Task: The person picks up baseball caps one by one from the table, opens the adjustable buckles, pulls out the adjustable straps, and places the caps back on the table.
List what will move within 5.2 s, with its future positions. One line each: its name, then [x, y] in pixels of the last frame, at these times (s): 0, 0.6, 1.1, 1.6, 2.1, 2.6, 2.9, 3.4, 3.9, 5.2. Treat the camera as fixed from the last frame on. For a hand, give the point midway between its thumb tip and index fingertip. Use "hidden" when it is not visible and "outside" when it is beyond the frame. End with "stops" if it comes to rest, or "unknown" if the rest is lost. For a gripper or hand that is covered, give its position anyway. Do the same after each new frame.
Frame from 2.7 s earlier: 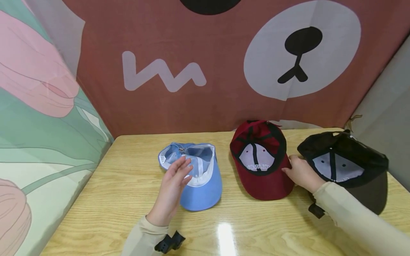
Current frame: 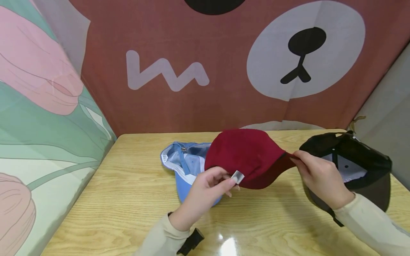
red baseball cap: [245, 158] [243, 161] [244, 163] [248, 191] [251, 179] [244, 178] [246, 173] [241, 187] [244, 187] [251, 178]
left hand: [236, 183] [234, 180] [239, 180] [244, 146] [240, 144] [234, 150] [232, 142] [232, 145] [232, 149] [232, 150]
right hand: [296, 160] [272, 163] [259, 169] [254, 137] [245, 134] [248, 130] [246, 132] [247, 146] [250, 139] [261, 130]

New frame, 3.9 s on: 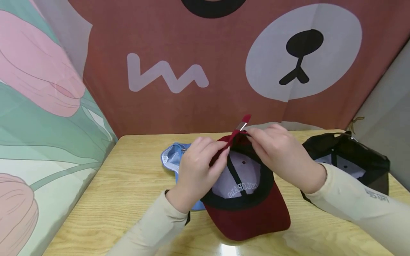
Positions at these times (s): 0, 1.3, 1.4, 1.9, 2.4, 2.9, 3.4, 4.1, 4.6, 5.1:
red baseball cap: [242, 186] [248, 175] [250, 173] [255, 167] [253, 157] [255, 155] [246, 160] [239, 152] [242, 150] [245, 151]
left hand: [231, 149] [231, 150] [231, 150] [233, 155] [226, 151] [220, 154] [211, 150] [204, 148] stops
right hand: [248, 139] [259, 130] [261, 128] [269, 125] [278, 119] [285, 117] [275, 143] [283, 149] [285, 168] [283, 187]

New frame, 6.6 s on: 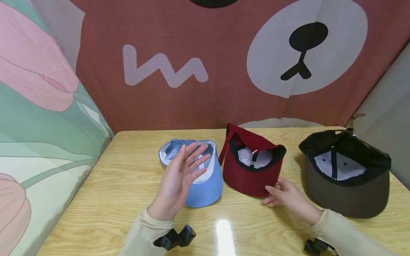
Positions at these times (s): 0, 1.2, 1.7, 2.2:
right hand: [268, 186] [366, 138] unknown

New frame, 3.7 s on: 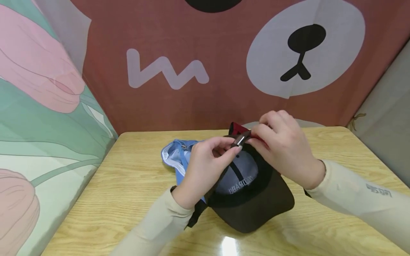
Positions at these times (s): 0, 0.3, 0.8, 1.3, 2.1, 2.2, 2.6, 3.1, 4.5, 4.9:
dark brown baseball cap: hidden [244, 179] [247, 196] [250, 209] [240, 174] [239, 179] [233, 177] [238, 183] [240, 176] [240, 178]

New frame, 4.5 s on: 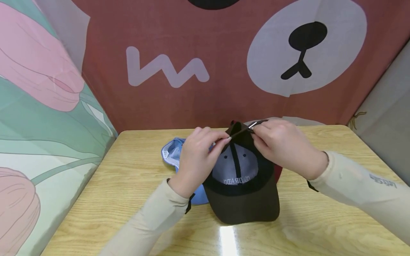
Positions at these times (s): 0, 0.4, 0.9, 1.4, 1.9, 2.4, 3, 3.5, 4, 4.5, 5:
dark brown baseball cap: [240, 175] [240, 176] [241, 177] [242, 178] [242, 178] [244, 176] [246, 168] [249, 161] [249, 156] [246, 152] [240, 159]
left hand: [231, 139] [230, 141] [229, 143] [228, 143] [225, 144] [220, 143] [222, 150] [237, 173] [232, 168] [214, 155] [206, 157]
right hand: [256, 137] [258, 138] [260, 138] [263, 138] [267, 138] [271, 135] [271, 128] [271, 127] [275, 123] [280, 120] [278, 132]

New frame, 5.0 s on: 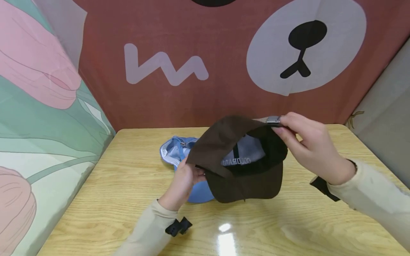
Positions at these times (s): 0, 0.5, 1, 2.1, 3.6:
dark brown baseball cap: [240, 158] [226, 149] [227, 145] [255, 145] [325, 150]
left hand: [205, 156] [192, 148] [190, 146] [200, 148] [193, 151]
right hand: [279, 131] [275, 139] [265, 162] [288, 172] [328, 174]

